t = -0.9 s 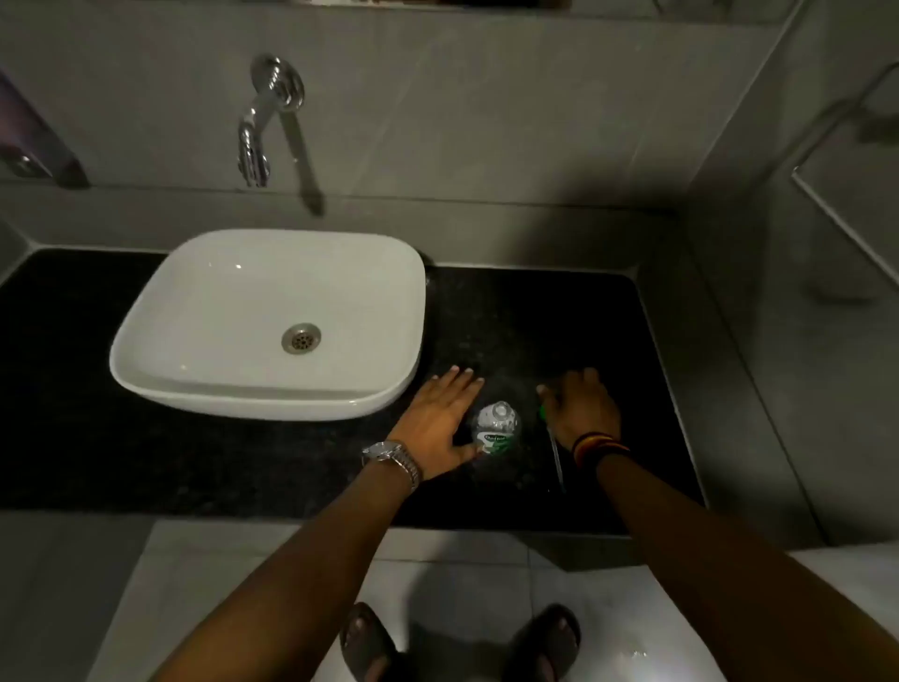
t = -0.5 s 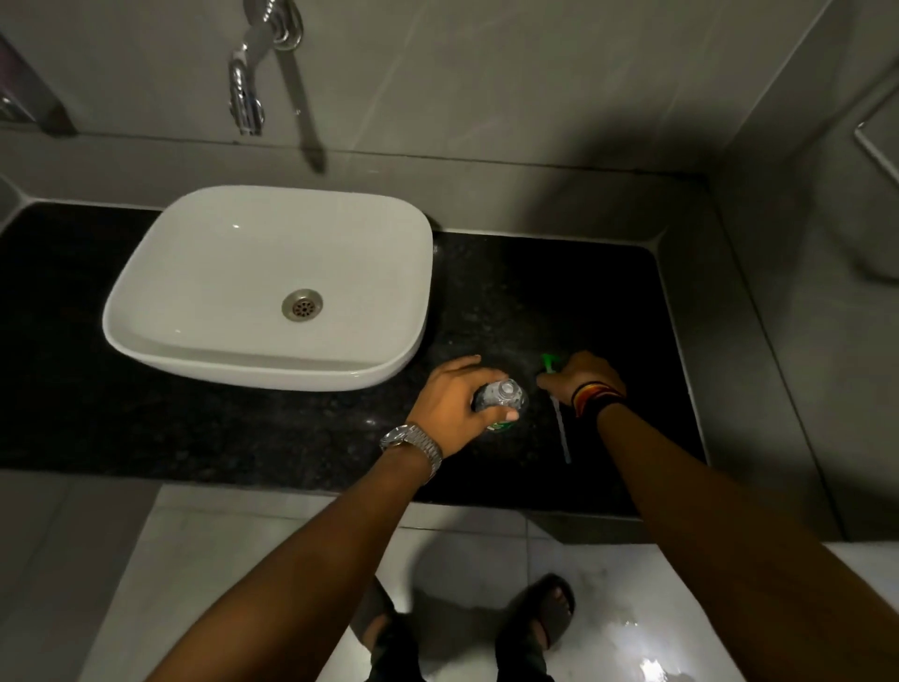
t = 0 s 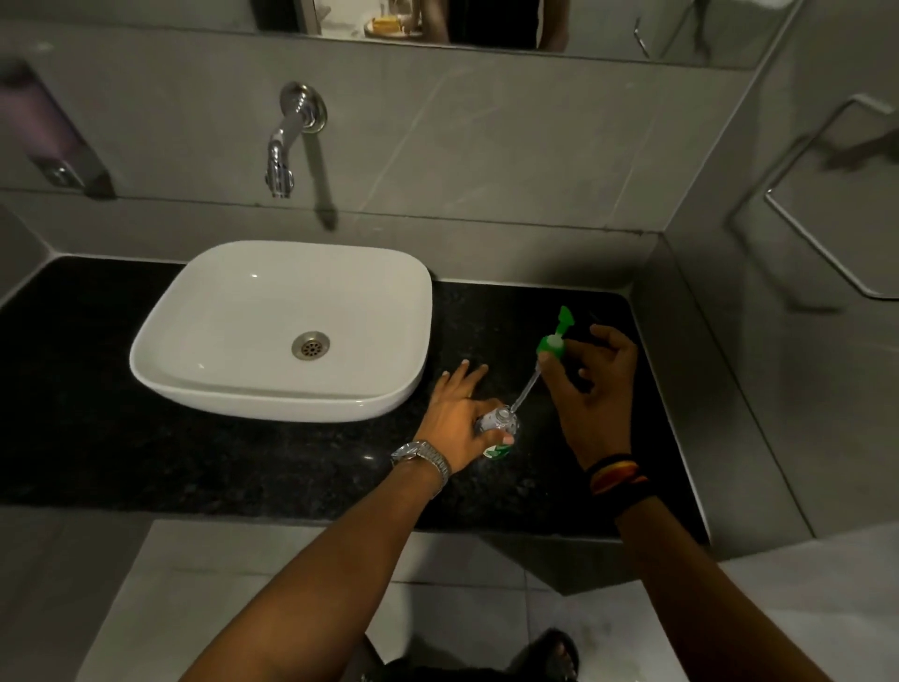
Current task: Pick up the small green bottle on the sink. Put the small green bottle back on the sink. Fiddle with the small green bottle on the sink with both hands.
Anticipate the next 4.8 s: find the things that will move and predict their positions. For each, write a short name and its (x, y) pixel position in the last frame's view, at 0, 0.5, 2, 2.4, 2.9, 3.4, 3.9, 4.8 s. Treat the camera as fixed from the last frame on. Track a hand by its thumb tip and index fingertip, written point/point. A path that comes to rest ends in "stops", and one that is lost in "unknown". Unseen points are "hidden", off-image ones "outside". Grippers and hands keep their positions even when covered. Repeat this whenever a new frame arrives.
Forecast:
green pump cap with dip tube: (552, 345) (520, 396) (511, 411) (503, 408) (505, 403) (508, 408) stops
right hand: (542, 358)/(550, 348) (509, 417)/(520, 396) (492, 427)/(517, 416) (492, 421)/(519, 414) (499, 426)/(504, 405) (494, 425)/(508, 407) (497, 423)/(506, 401) (511, 412)/(524, 427)

